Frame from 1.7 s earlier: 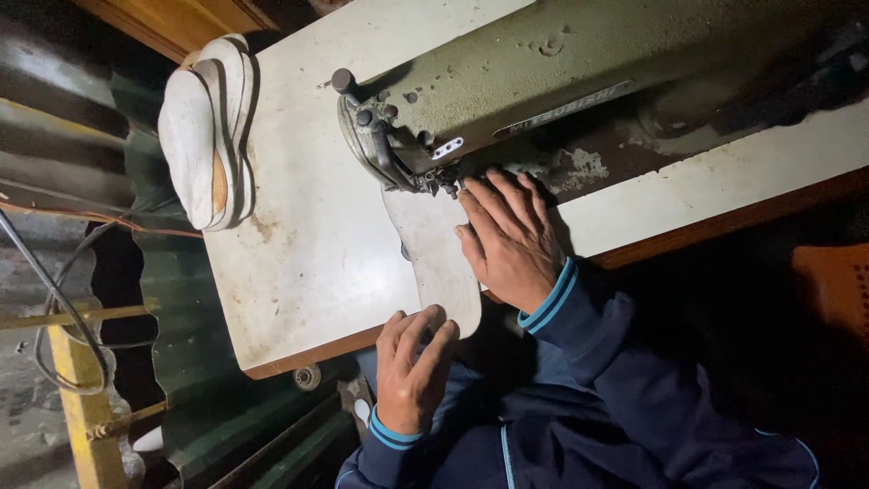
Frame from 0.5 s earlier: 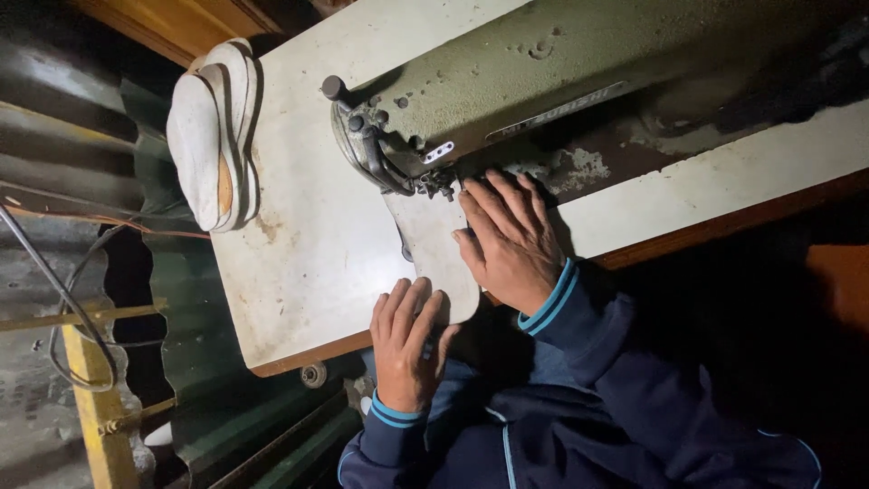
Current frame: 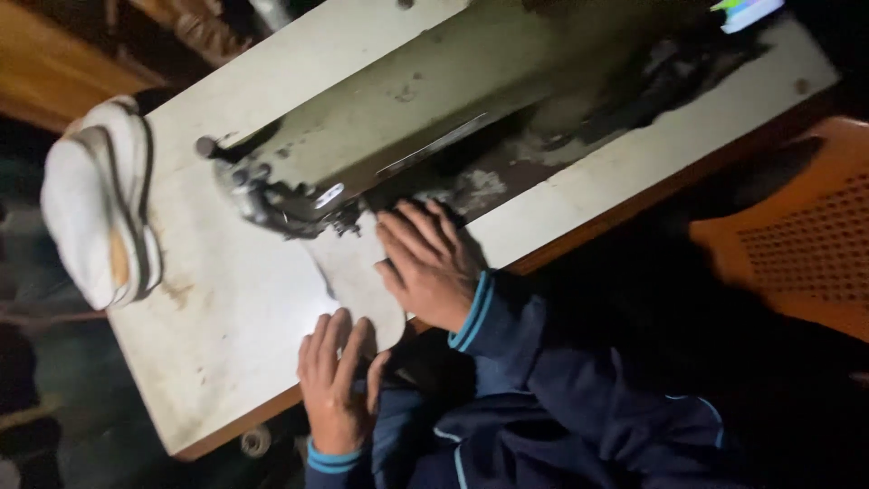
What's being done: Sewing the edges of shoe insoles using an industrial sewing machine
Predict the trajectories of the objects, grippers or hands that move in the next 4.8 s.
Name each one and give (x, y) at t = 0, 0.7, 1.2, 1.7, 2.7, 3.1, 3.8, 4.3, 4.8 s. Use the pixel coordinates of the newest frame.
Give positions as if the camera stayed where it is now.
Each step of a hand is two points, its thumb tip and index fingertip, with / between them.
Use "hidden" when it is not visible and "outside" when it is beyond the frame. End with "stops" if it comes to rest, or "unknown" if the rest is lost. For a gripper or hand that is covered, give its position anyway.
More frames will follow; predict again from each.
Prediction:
white shoe insole: (353, 269) (348, 262) (341, 257) (336, 252) (315, 244) (311, 238) (291, 219) (304, 215) (314, 202)
left hand: (384, 355)/(365, 323) (377, 345)/(354, 313) (375, 338)/(348, 307) (378, 333)/(348, 299) (371, 325)/(322, 278) (359, 330)/(317, 277) (340, 307)/(311, 269) (371, 294)/(322, 247) (359, 286)/(320, 240)
right hand: (376, 262)/(377, 227) (375, 264)/(375, 228) (373, 267)/(372, 231) (371, 266)/(368, 236) (362, 272)/(358, 242) (357, 271)/(357, 241) (353, 263)/(349, 236) (361, 258)/(357, 234) (370, 255)/(368, 231)

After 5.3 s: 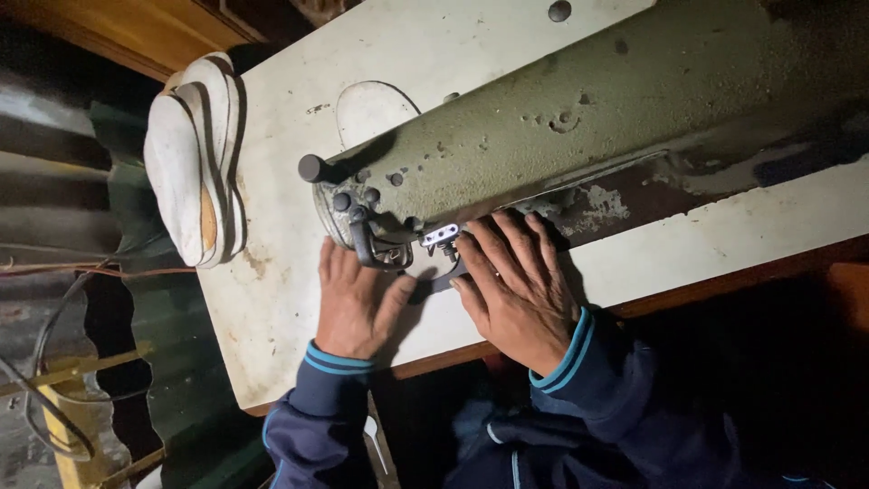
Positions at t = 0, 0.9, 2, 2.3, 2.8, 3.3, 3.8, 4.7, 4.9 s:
white shoe insole: (394, 177) (390, 156) (352, 190) (349, 243) (399, 314) (444, 319) (443, 311) (436, 298) (435, 298)
left hand: (414, 285)/(395, 238) (380, 188)/(381, 142) (366, 222)/(343, 200) (362, 266)/(335, 247) (428, 365)/(385, 332) (498, 414)/(450, 361) (487, 405)/(452, 357) (479, 390)/(445, 343) (478, 385)/(447, 343)

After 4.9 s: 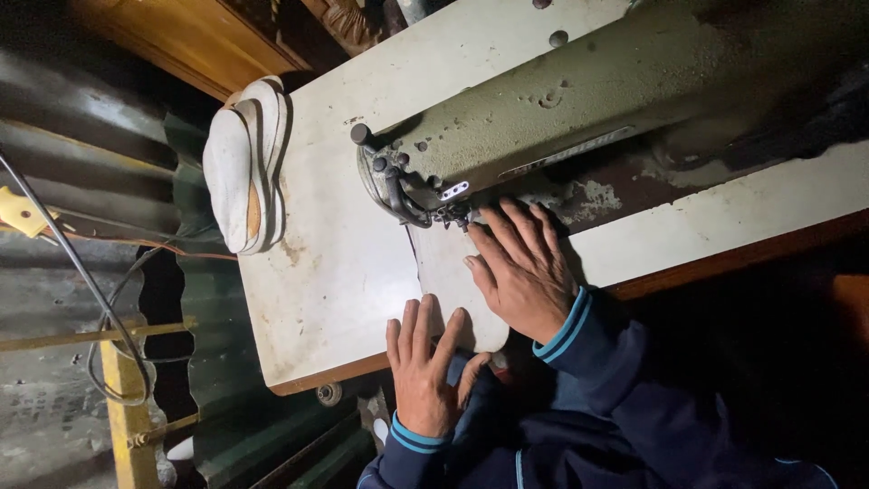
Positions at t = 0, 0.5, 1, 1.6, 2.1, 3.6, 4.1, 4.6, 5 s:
white shoe insole: (451, 270) (452, 266) (452, 259) (449, 251) (446, 246) (442, 237) (442, 231) (439, 221) (439, 218)
left hand: (488, 355)/(460, 311) (483, 348)/(461, 307) (479, 342)/(456, 299) (474, 332)/(448, 291) (469, 328)/(442, 285) (463, 305)/(436, 262) (462, 297)/(434, 256) (460, 298)/(431, 245) (459, 294)/(431, 241)
right hand: (469, 257)/(470, 227) (471, 257)/(472, 229) (488, 252)/(475, 228) stops

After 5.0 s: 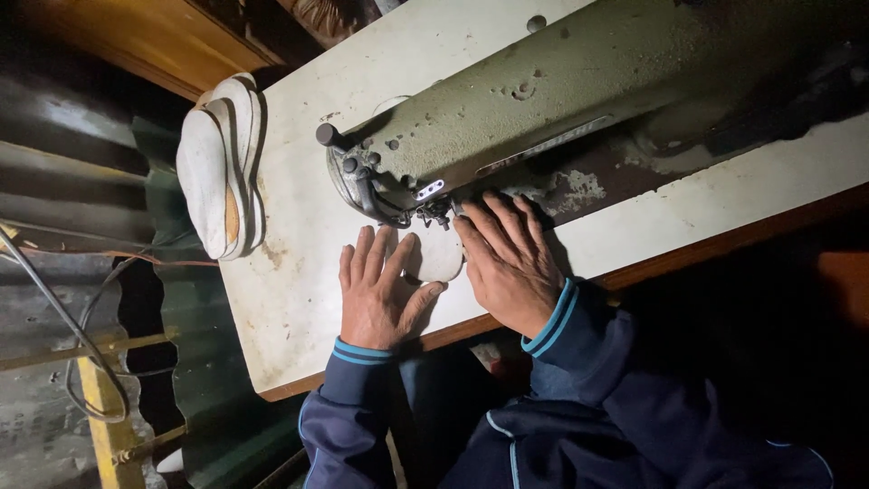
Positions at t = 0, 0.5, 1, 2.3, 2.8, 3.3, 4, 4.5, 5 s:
white shoe insole: (418, 215) (417, 209) (417, 206) (390, 200) (388, 195) (375, 188) (374, 239) (405, 271) (419, 269)
left hand: (443, 291)/(412, 237) (444, 285)/(409, 234) (443, 280)/(408, 233) (421, 271)/(399, 237) (398, 248)/(383, 216) (390, 228)/(378, 198) (412, 276)/(394, 254) (444, 299)/(424, 277) (457, 335)/(440, 301)

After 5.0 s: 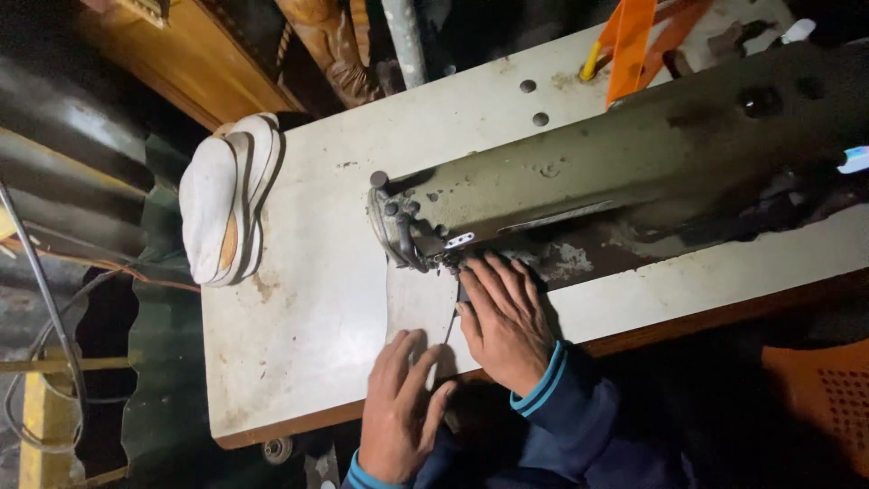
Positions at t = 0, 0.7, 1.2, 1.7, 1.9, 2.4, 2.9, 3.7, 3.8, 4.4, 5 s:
white shoe insole: (421, 315) (431, 327) (432, 321) (433, 317) (434, 313) (435, 308) (433, 306) (432, 298) (432, 297) (431, 293) (430, 286)
left hand: (451, 385)/(437, 348) (459, 435)/(442, 382) (444, 430)/(441, 380) (450, 407)/(435, 370) (454, 404)/(440, 368) (452, 399)/(436, 361) (451, 395)/(434, 357) (451, 383)/(431, 345) (452, 382)/(431, 342) (453, 372)/(431, 333) (457, 364)/(431, 320)

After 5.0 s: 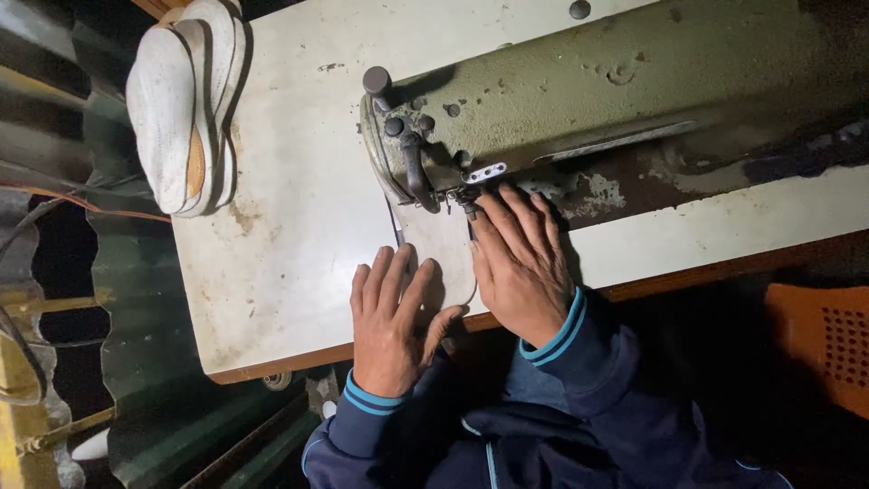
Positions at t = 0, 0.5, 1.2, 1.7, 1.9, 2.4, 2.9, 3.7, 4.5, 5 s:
white shoe insole: (432, 225) (430, 220) (429, 218) (430, 215) (430, 214) (427, 201) (423, 189) (415, 161) (409, 145) (406, 136)
left hand: (461, 311)/(432, 263) (460, 302)/(431, 253) (461, 293)/(427, 240) (460, 287)/(422, 231) (460, 283)/(419, 226) (459, 277)/(415, 219) (455, 272)/(410, 208) (444, 264)/(411, 203) (429, 258)/(394, 196) (370, 194)/(383, 146)

